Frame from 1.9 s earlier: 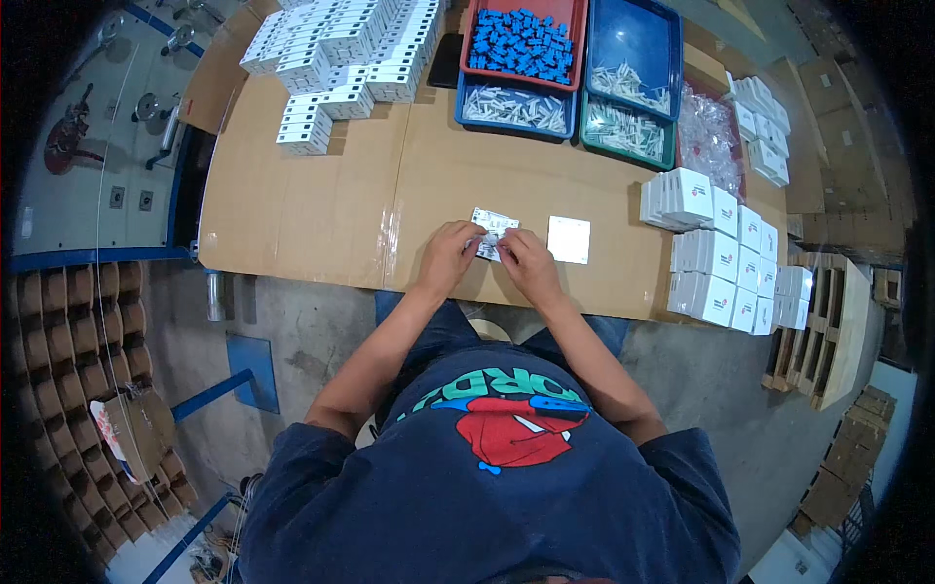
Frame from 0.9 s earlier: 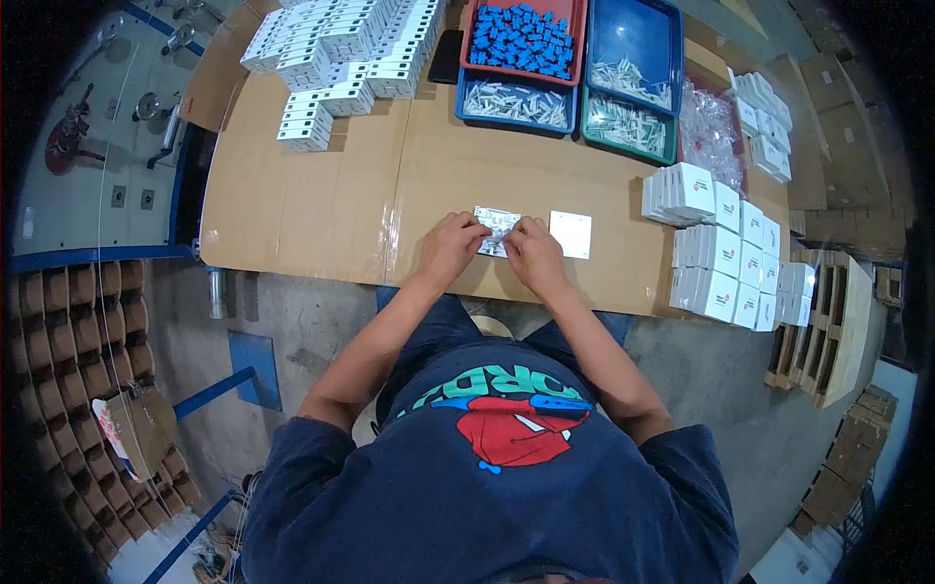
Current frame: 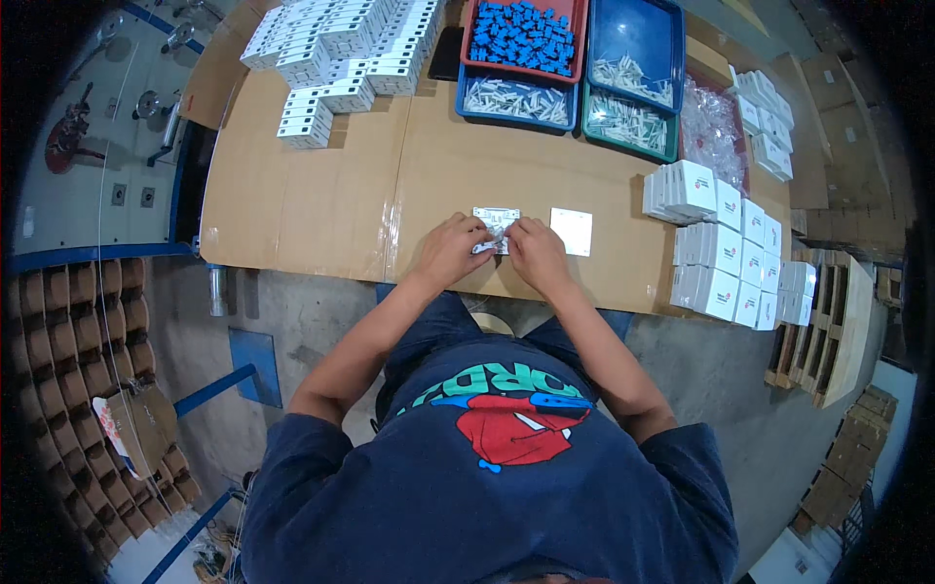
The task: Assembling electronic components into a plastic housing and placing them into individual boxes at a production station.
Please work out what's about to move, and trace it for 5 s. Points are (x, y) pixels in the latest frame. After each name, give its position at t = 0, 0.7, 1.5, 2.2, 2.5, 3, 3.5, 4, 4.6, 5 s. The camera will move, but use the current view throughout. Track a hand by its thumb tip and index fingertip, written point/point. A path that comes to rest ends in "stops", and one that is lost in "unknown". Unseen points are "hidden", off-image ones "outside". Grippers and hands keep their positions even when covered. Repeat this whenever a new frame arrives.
white square plastic housing base: (495, 231) (499, 230) (511, 209) stops
small blue plastic connector: hidden hidden hidden hidden hidden hidden hidden hidden (571, 142) (581, 178)
small clear bag of white fittings: (491, 242) (497, 236) (510, 211) stops
left hand: (490, 252)/(487, 241) (491, 256)/(486, 234) (507, 242)/(478, 189) stops
right hand: (513, 244)/(512, 240) (516, 241)/(518, 234) (578, 218)/(579, 211) (596, 218)/(600, 207) (594, 220)/(599, 210) (594, 221)/(599, 211) (571, 105)/(574, 99) (528, 39)/(537, 25) (581, 140)/(578, 135) (597, 178)/(586, 174)

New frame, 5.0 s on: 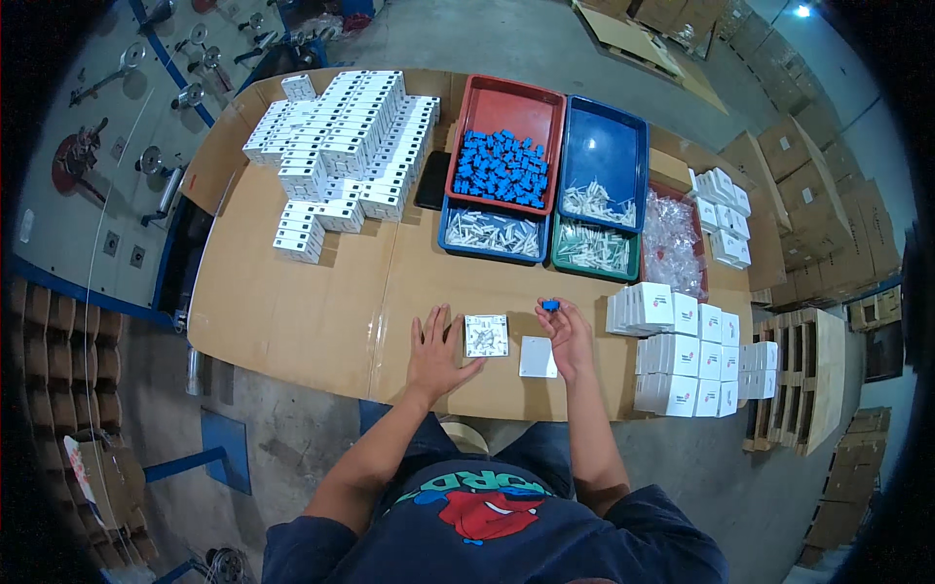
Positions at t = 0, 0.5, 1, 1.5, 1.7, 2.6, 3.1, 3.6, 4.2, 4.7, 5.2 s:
white square plastic housing base: (486, 336) (486, 336) (486, 336) (486, 336) (486, 336) (486, 336) (486, 336) (486, 336) (468, 390) (480, 431) (491, 422)
white square cover with logo: (539, 358) (539, 358) (539, 358) (539, 358) (539, 358) (539, 358) (539, 358) (538, 351) (564, 395) (582, 425) (573, 441)
small blue plastic connector: (549, 305) (526, 303) (482, 322) (478, 324) (478, 324) (479, 324) (473, 322) (468, 319) (450, 360) (464, 392) (476, 385)
small clear bag of white fittings: (485, 339) (485, 339) (485, 339) (485, 339) (485, 339) (485, 339) (485, 339) (485, 339) (466, 393) (480, 432) (490, 424)
left hand: (482, 361)/(459, 316) (484, 359)/(463, 313) (484, 363)/(464, 316) (484, 362)/(465, 317) (486, 362)/(465, 317) (487, 362)/(467, 316) (482, 360)/(465, 314) (480, 357)/(459, 310) (433, 380)/(461, 349) (444, 402)/(484, 377) (454, 391)/(496, 375)
right hand: (564, 305)/(554, 301) (530, 311)/(532, 296) (483, 334)/(482, 316) (480, 334)/(476, 317) (480, 334)/(477, 316) (481, 339)/(479, 318) (473, 344)/(476, 319) (539, 353)/(561, 341) (567, 385)/(570, 361) (615, 409)/(594, 383) (618, 415)/(609, 386)

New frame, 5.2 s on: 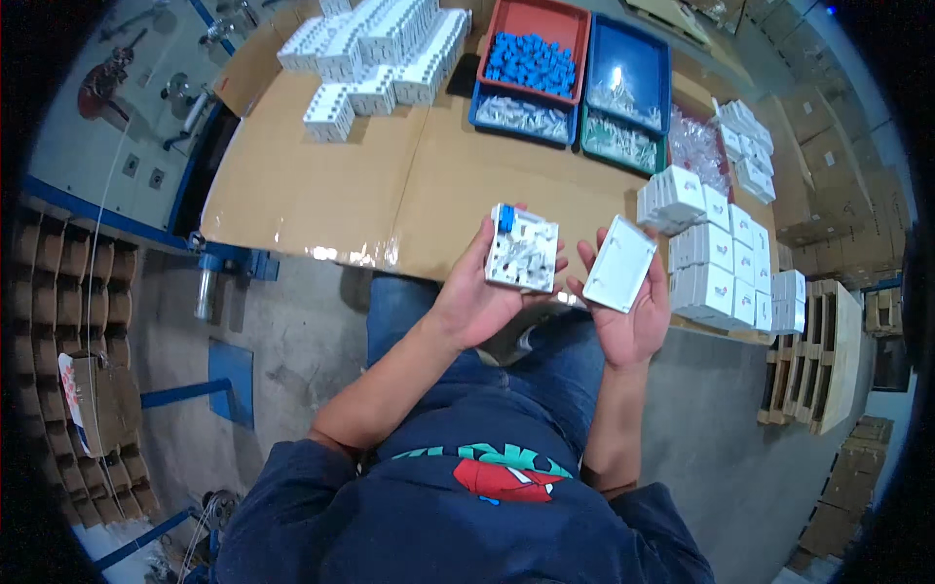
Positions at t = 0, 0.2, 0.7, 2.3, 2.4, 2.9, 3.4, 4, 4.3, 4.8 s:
white square plastic housing base: (523, 248) (519, 253) (508, 261) (508, 282) (509, 282) (515, 275) (492, 301) (493, 311) (496, 310) (502, 316)
white square cover with logo: (619, 264) (639, 267) (530, 263) (520, 286) (520, 286) (522, 284) (492, 321) (484, 333) (488, 331) (495, 336)
small blue plastic connector: (505, 219) (503, 222) (502, 233) (514, 249) (515, 251) (500, 246) hidden hidden hidden hidden
left hand: (483, 216)/(528, 206) (480, 222)/(529, 216) (477, 229)/(523, 225) (492, 251)/(528, 247) (491, 251)/(529, 248) (514, 303)/(514, 250) (486, 336)/(508, 289) (488, 349)/(517, 309) stops
right hand: (662, 261)/(650, 219) (687, 265)/(660, 215) (519, 309)/(536, 221) (511, 330)/(526, 241) (512, 332)/(526, 243) (501, 328)/(543, 237) (520, 329)/(528, 297) (520, 336)/(530, 303) (525, 332)/(538, 286) (525, 345)/(526, 296)

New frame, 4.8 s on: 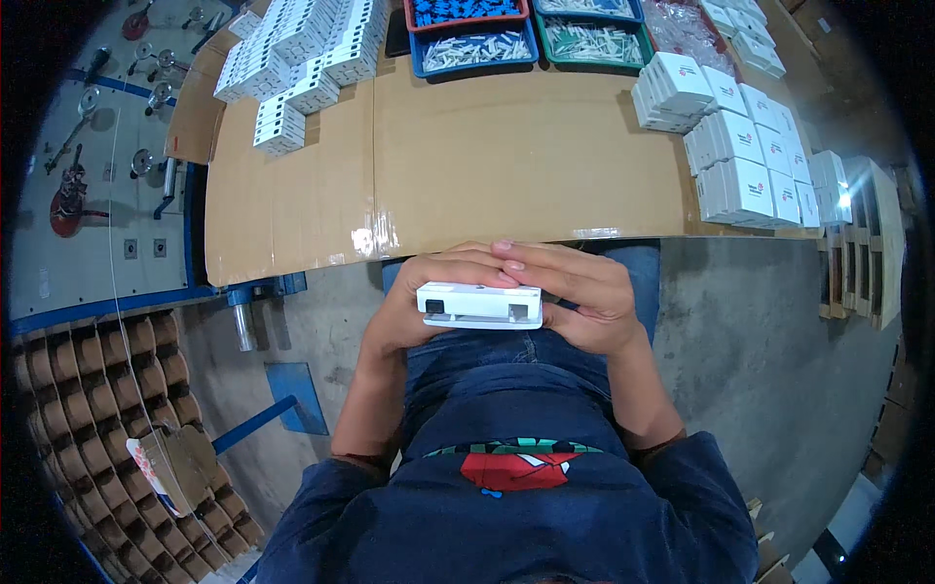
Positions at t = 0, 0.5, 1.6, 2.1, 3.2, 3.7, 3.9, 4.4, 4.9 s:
white square plastic housing base: (479, 301) (476, 296) (518, 240) (507, 238) (503, 247) (491, 253) (488, 254) (497, 253) (501, 256)
white square cover with logo: (482, 323) (482, 315) (518, 259) (511, 243) (505, 241) (491, 244) (489, 246) (504, 256) (592, 220)
left hand: (489, 331)/(507, 284) (489, 324)/(507, 281) (510, 263)/(513, 234) (492, 235)/(508, 227) (445, 207)/(524, 214) (453, 208)/(521, 213) (458, 210)/(522, 219) (454, 214)/(521, 217) (451, 214)/(531, 217)
right hand: (526, 319)/(505, 268) (525, 309)/(503, 263) (537, 249)/(528, 220) (531, 226)/(523, 213) (509, 251)/(518, 200) (504, 286)/(504, 222) (500, 289)/(503, 227) (505, 301)/(500, 228) (637, 223)/(591, 158)

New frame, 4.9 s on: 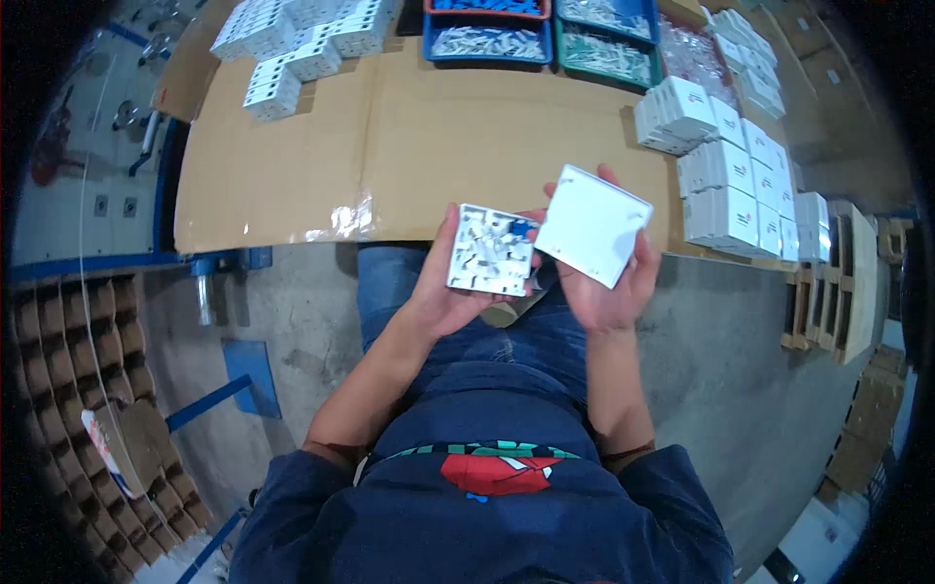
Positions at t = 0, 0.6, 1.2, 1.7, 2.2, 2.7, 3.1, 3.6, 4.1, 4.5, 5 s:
white square plastic housing base: (492, 251) (490, 260) (488, 260) (490, 263) (493, 266) (497, 269) (499, 266) (514, 296) (515, 299) (504, 276) (490, 230)
white square cover with logo: (593, 226) (589, 216) (589, 217) (520, 253) (509, 262) (506, 267) (500, 285) (517, 314) (517, 314) (504, 293) (483, 239)
left hand: (447, 203)/(527, 216) (447, 213)/(520, 228) (445, 214)/(518, 228) (466, 220)/(522, 228) (469, 222)/(521, 227) (467, 241)/(507, 236) (497, 300)/(506, 253) (514, 341)/(534, 279) (507, 338)/(522, 286) (500, 312)/(509, 272) (473, 248)/(478, 220)
right hand: (640, 235)/(598, 166) (644, 207)/(589, 165) (641, 208)/(582, 167) (508, 294)/(515, 207) (498, 310)/(504, 216) (497, 314)/(496, 228) (498, 324)/(536, 209) (502, 349)/(496, 271) (525, 325)/(515, 272) (516, 310)/(509, 233) (492, 277)/(517, 226)

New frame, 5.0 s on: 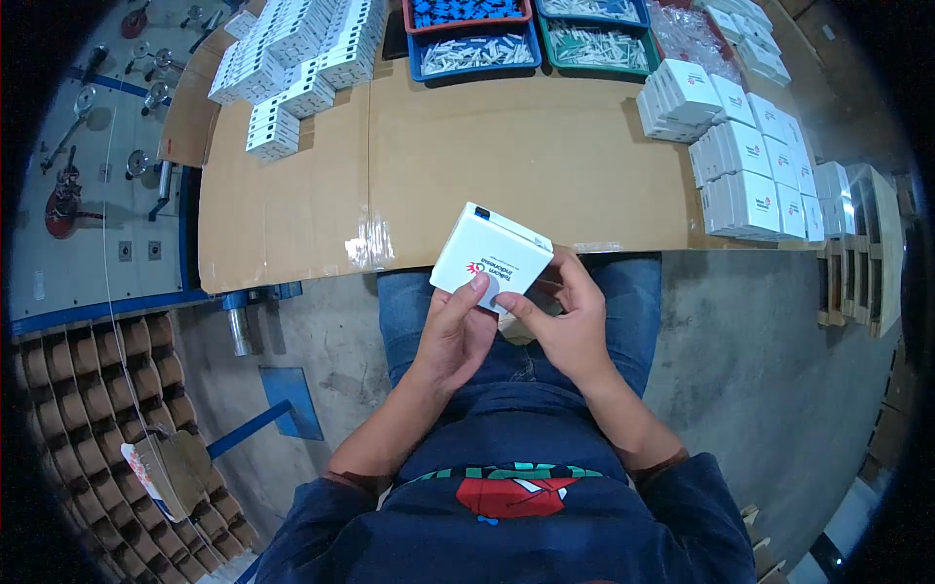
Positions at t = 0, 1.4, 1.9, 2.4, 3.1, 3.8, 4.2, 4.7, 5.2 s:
white square plastic housing base: (495, 253) (500, 263) (507, 270) (509, 267) (526, 291) (513, 272) (504, 290) (505, 297) (511, 296)
white square cover with logo: (489, 263) (512, 275) (518, 278) (518, 280) (537, 304) (515, 292) (506, 302) (506, 309) (510, 310)
left hand: (478, 274)/(484, 242) (470, 261)/(499, 217) (482, 289)/(505, 220) (520, 310)/(509, 229) (528, 330)/(532, 253) (497, 298)/(492, 255) (505, 295)/(500, 272) (505, 301)/(500, 278) (520, 318)/(514, 283)
right hand: (501, 301)/(523, 245) (497, 325)/(528, 224) (499, 336)/(523, 238) (506, 325)/(540, 233) (548, 293)/(548, 233) (532, 286)/(539, 249) (504, 303)/(502, 252) (508, 305)/(498, 266) (514, 305)/(506, 264)

